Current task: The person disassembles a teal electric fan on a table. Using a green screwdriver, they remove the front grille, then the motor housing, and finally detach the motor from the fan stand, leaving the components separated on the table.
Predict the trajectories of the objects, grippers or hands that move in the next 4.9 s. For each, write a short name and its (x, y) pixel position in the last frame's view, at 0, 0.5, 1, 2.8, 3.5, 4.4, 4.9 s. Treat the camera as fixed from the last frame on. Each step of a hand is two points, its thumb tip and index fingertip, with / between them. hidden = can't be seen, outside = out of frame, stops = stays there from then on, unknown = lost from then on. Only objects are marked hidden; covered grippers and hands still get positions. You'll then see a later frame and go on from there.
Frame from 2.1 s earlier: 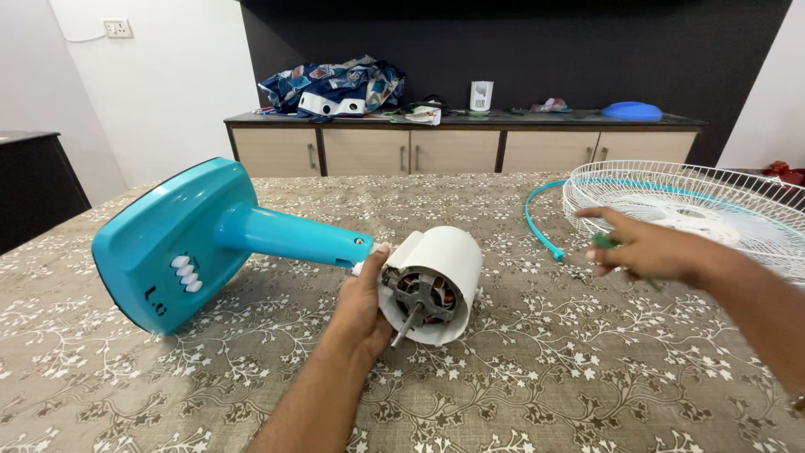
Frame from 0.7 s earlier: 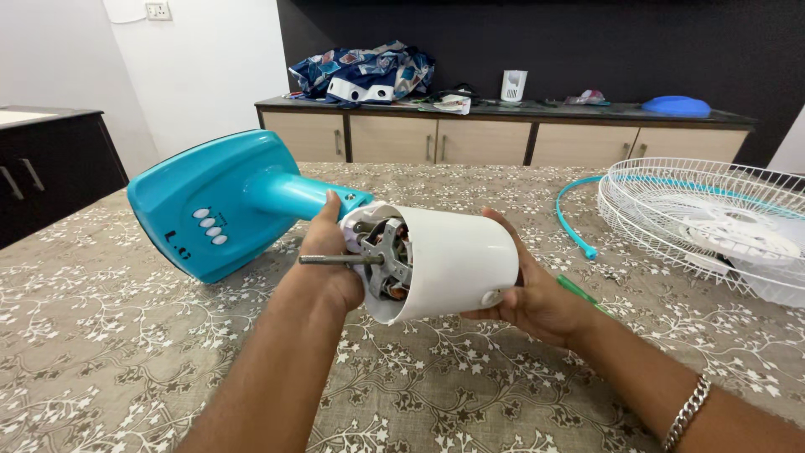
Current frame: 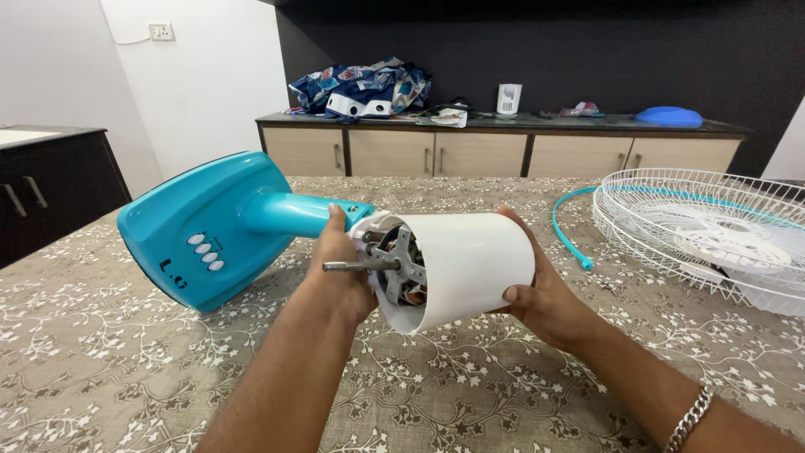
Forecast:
teal fan stand with motor: (272, 215) (271, 212) (256, 204) (296, 227) (268, 243) (256, 260) (271, 259)
white plastic motor housing: (465, 267) (508, 251) (553, 214) outside outside stops
green screwdriver: (582, 307) (582, 307) (582, 307) (582, 307) (584, 306) (490, 280) (510, 273)
small white plastic knob: hidden hidden (488, 247) (501, 305) (494, 290) hidden hidden
left hand: (331, 210)/(391, 223) (323, 206)/(386, 213) (312, 201)/(372, 188) (403, 247)/(410, 254) (378, 250)/(396, 251) (400, 253)/(401, 260) (400, 246)/(418, 247)
right hand: (506, 292)/(501, 215) (556, 263)/(525, 218) (605, 219)/(579, 221) (786, 179)/(804, 180) (555, 301)/(561, 294) (452, 289)/(468, 287) (481, 264)/(485, 278)

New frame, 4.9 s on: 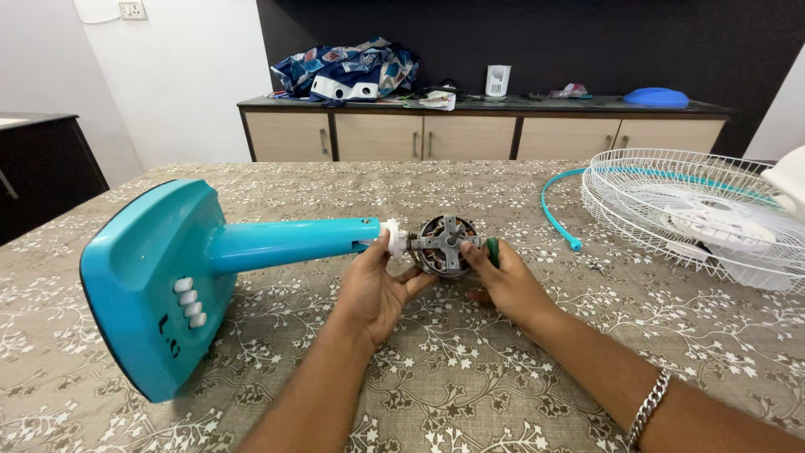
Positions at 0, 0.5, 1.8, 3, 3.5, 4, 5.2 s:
teal fan stand with motor: (252, 247) (247, 248) (239, 208) (283, 197) (263, 195) (271, 195) (257, 203)
green screwdriver: (493, 254) (494, 254) (491, 258) (470, 237) (514, 240) (487, 258) (538, 272)
small white plastic knob: hidden hidden (464, 255) (476, 283) (471, 269) (474, 283) (463, 285)
left hand: (384, 230)/(403, 230) (376, 229)/(404, 236) (381, 238)/(382, 235) (386, 235)/(389, 244) (381, 240)/(379, 234) (381, 240)/(388, 242) (376, 235)/(372, 245)
right hand: (467, 246)/(471, 260) (467, 251)/(477, 259) (457, 265)/(464, 242) (480, 240)/(484, 239) (506, 234)/(497, 257) (473, 263)/(478, 277) (465, 298)/(472, 285)

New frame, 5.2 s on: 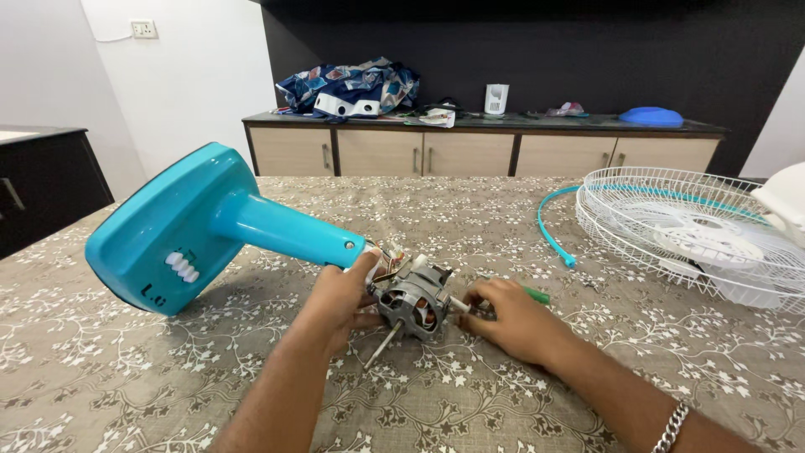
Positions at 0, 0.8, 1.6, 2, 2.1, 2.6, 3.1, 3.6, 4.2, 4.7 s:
teal fan stand with motor: (258, 223) (228, 230) (234, 234) stops
small white plastic knob: (459, 305) (460, 297) (453, 291) (453, 294) (449, 291) (453, 294) stops
left hand: (373, 254)/(369, 263) (452, 288)/(431, 274) (443, 280)/(433, 274) (448, 281)/(432, 276) (449, 281)/(432, 277) (448, 282)/(435, 275) (449, 282)/(427, 257) (463, 254)/(424, 246) stops
right hand: (461, 317)/(468, 304) (465, 308)/(472, 297) (461, 295)/(465, 298) (460, 301)/(464, 300) (461, 290)/(463, 307) (465, 287)/(463, 303) (465, 292)/(466, 300) (468, 289)/(467, 306) (460, 308)/(465, 286) (459, 305)/(466, 277)

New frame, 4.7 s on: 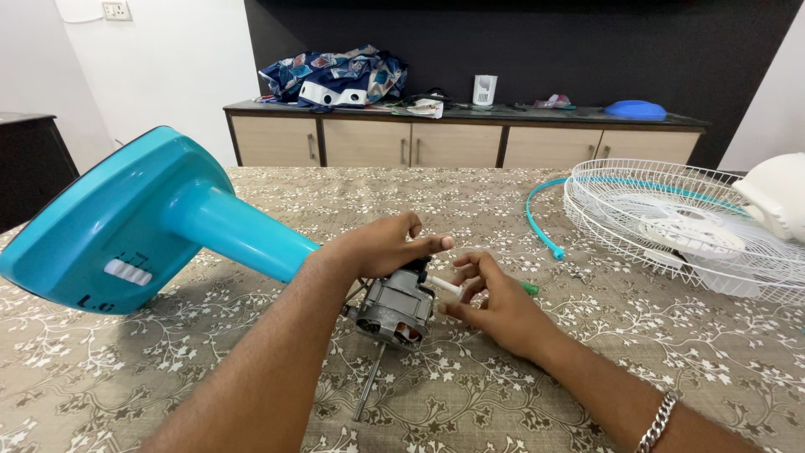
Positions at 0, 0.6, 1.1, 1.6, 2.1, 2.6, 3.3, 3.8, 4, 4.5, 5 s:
teal fan stand with motor: (216, 221) (213, 223) (211, 222) (214, 222) (225, 223) (245, 227) (243, 221) (248, 221) (234, 218) (219, 210) (212, 216)
green screwdriver: (528, 288) (528, 288) (528, 288) (528, 288) (528, 288) (528, 288) (528, 288) (493, 290) (493, 286) (494, 277) (457, 277)
small white plastic knob: (447, 286) (442, 283) (440, 282) (450, 288) (471, 268) (563, 247) (623, 281) (614, 286) stops
left hand: (449, 242)/(413, 233) (449, 241)/(412, 228) (449, 242)/(412, 234) (450, 245)/(412, 234) (450, 253)/(421, 252) (431, 255)/(414, 252) (251, 228)/(222, 256) (321, 234)/(322, 248) (313, 236)/(316, 241) (296, 229)/(310, 232) (284, 232)/(305, 221)
right hand: (449, 296)/(456, 267) (450, 293)/(457, 287) (452, 287)/(459, 273) (448, 297)/(454, 291) (474, 279)/(473, 271) (564, 256)/(569, 243) (615, 269)/(630, 267) (497, 298)/(501, 276) (505, 293)/(506, 272) (514, 276)/(513, 293) (431, 272)/(434, 286)

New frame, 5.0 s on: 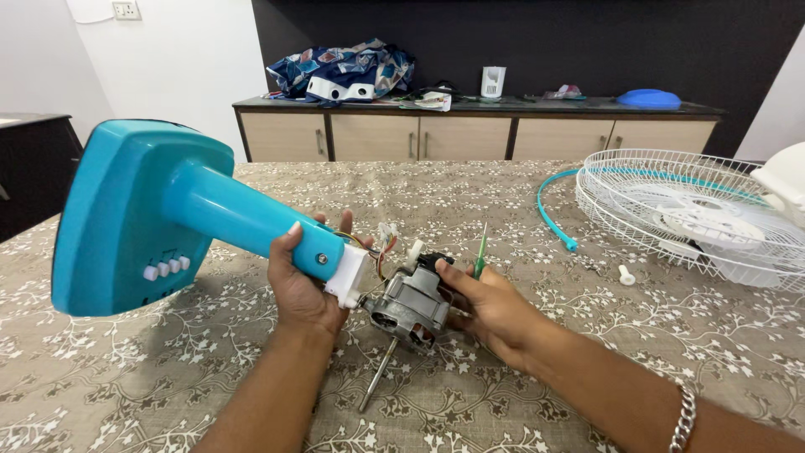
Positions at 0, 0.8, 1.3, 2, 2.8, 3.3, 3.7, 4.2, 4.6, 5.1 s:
teal fan stand with motor: (226, 210) (235, 200) (259, 234) (248, 259) (252, 275) (249, 272) (244, 269) stops
green screwdriver: (481, 260) (514, 188) (499, 265) (502, 250) (523, 249) (509, 235) (522, 219) (482, 235) stops
left hand: (297, 226)/(318, 216) (298, 187)/(322, 198) (329, 230)/(330, 233) (333, 248)/(339, 261) (443, 286)/(435, 232) (438, 286)/(427, 246) stops
right hand: (443, 266)/(445, 280) (459, 230)/(503, 200) (459, 287)/(480, 256) (455, 284)/(476, 252) (467, 277)/(482, 252) (515, 243)/(501, 242) (514, 216)/(513, 212) (468, 230)/(491, 223) (465, 233)/(491, 224) (463, 236)/(487, 223)

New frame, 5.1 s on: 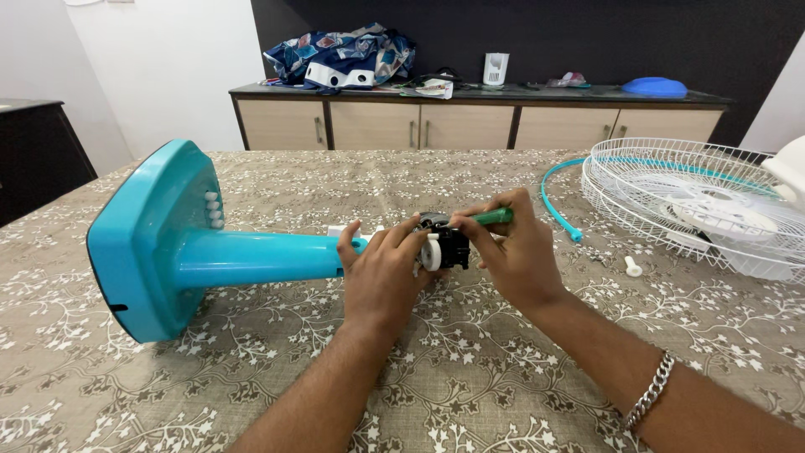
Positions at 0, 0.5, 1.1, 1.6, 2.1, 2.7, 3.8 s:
green screwdriver: (484, 219) (474, 228) (477, 224) (476, 210) (463, 208) (478, 204) hidden
right hand: (464, 223)/(489, 210) (455, 231)/(478, 216) (457, 228)/(482, 211) (454, 216)/(459, 180) (458, 213)/(450, 188) (463, 214)/(456, 173) (481, 180)/(472, 229)

